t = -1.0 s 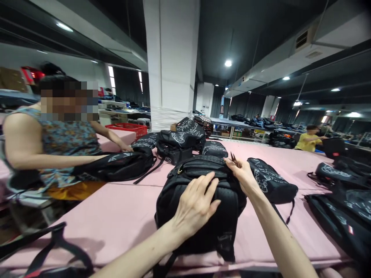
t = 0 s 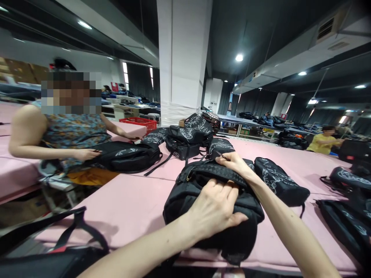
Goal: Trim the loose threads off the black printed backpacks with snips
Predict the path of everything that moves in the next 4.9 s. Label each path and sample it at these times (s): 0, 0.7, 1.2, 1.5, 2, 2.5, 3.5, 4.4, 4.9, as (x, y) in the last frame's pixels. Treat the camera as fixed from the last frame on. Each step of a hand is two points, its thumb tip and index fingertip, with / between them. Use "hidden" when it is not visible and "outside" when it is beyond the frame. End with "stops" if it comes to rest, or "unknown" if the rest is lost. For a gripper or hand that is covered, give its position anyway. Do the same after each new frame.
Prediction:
black printed backpack: (212, 213) (210, 210) (211, 203) (211, 200) (216, 209) (212, 214) (204, 262) (206, 260) (208, 243)
small black thread snips: (242, 158) (231, 150) (248, 192) (238, 192) (249, 193) (250, 194) (234, 246) (237, 243) (241, 200)
left hand: (245, 215)/(234, 192) (237, 183)/(220, 190) (238, 168)/(219, 173) (199, 166)/(196, 169) (219, 200)/(219, 193) (222, 216)/(225, 203) (196, 238)/(203, 247) (191, 231)/(200, 244) (209, 178)/(210, 176)
right hand: (217, 159)/(222, 167) (222, 149)/(225, 156) (234, 193)/(229, 190) (228, 190)/(235, 198) (237, 190)/(247, 198) (238, 193)/(242, 198) (225, 247)/(226, 249) (229, 239)/(232, 252) (235, 197)/(235, 202)

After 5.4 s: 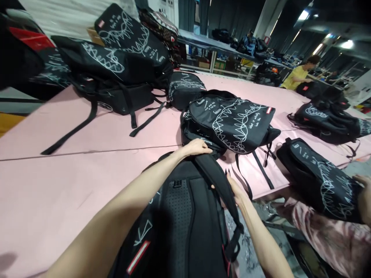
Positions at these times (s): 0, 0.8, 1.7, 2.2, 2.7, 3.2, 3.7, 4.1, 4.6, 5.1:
black printed backpack: (179, 225) (182, 234) (179, 230) (183, 229) (165, 263) (167, 263) (164, 265) (173, 243) stops
small black thread snips: (227, 174) (232, 185) (231, 182) (237, 190) (189, 247) (140, 237) (175, 203) (200, 178) (196, 176) (195, 177)
left hand: (211, 150)/(202, 154) (150, 246)/(153, 217) (119, 168)/(134, 169) unknown
right hand: (226, 175)/(217, 184) (227, 184)/(216, 192) (225, 187)/(216, 189) (228, 193)/(226, 193) (185, 245)/(184, 229) (143, 240)/(148, 233) (174, 206)/(177, 199) (201, 178)/(201, 175) (197, 177)/(195, 175) (195, 178)/(194, 178)

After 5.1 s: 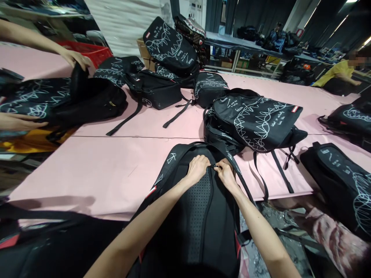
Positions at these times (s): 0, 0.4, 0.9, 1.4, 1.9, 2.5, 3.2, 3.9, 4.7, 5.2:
black printed backpack: (197, 215) (195, 215) (194, 217) (194, 223) (194, 234) (199, 230) (197, 223) stops
small black thread snips: (216, 166) (236, 153) (222, 159) (209, 181) (207, 217) (216, 232) hidden hidden hidden hidden
left hand: (209, 162)/(208, 165) (199, 168)/(198, 163) (197, 177)/(195, 174) (192, 173)/(192, 177) (188, 181)/(189, 183) (193, 211)/(194, 213) (192, 206)/(193, 209) (194, 196)/(196, 185) (195, 188)/(196, 190) (208, 185)/(206, 186)
right hand: (215, 167)/(214, 167) (227, 153)/(225, 155) (219, 164)/(218, 168) (209, 180)/(209, 181) (205, 207)/(209, 209) (225, 220)/(211, 212) (206, 200)/(207, 198) (205, 184)/(206, 183) (205, 191)/(207, 192) (210, 176)/(211, 180)

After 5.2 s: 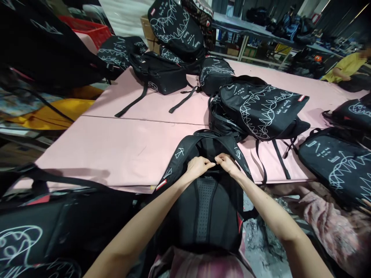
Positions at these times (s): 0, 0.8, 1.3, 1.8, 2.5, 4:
black printed backpack: (204, 197) (205, 195) (204, 195) (204, 196) (204, 193) (201, 189)
left hand: (214, 164)/(211, 166) (211, 166)/(212, 169) (210, 178)/(206, 189) (215, 163)/(215, 166) (206, 159)/(210, 157) (188, 163)/(197, 157)
right hand: (215, 157)/(216, 161) (219, 166)/(222, 171) (222, 165)/(224, 168) (224, 168)/(225, 171) (222, 157)/(221, 157) (211, 151)/(212, 153)

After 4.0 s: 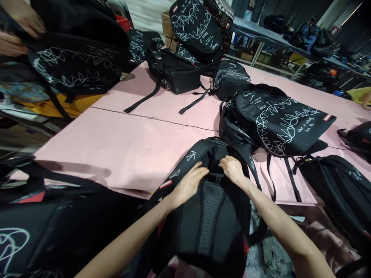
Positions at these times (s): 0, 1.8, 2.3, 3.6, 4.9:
black printed backpack: (208, 207) (203, 216) (201, 219) (206, 213) (207, 216)
small black thread snips: hidden (199, 199) (198, 199) (217, 217) outside
right hand: (221, 163)/(221, 165) (194, 202)/(197, 193) (193, 203)/(196, 195) (206, 220)/(204, 214) outside

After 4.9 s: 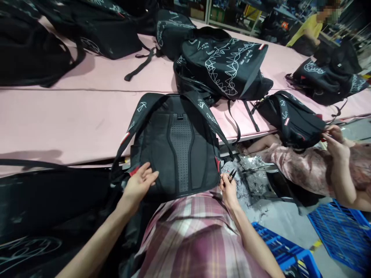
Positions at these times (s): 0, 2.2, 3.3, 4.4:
black printed backpack: (179, 151) (194, 148) (198, 145) (189, 145)
small black thread snips: (232, 175) (255, 168) hidden (230, 162)
right hand: (224, 174)/(221, 177) (246, 166)/(244, 163) (226, 189)/(220, 188) (225, 164)/(228, 156)

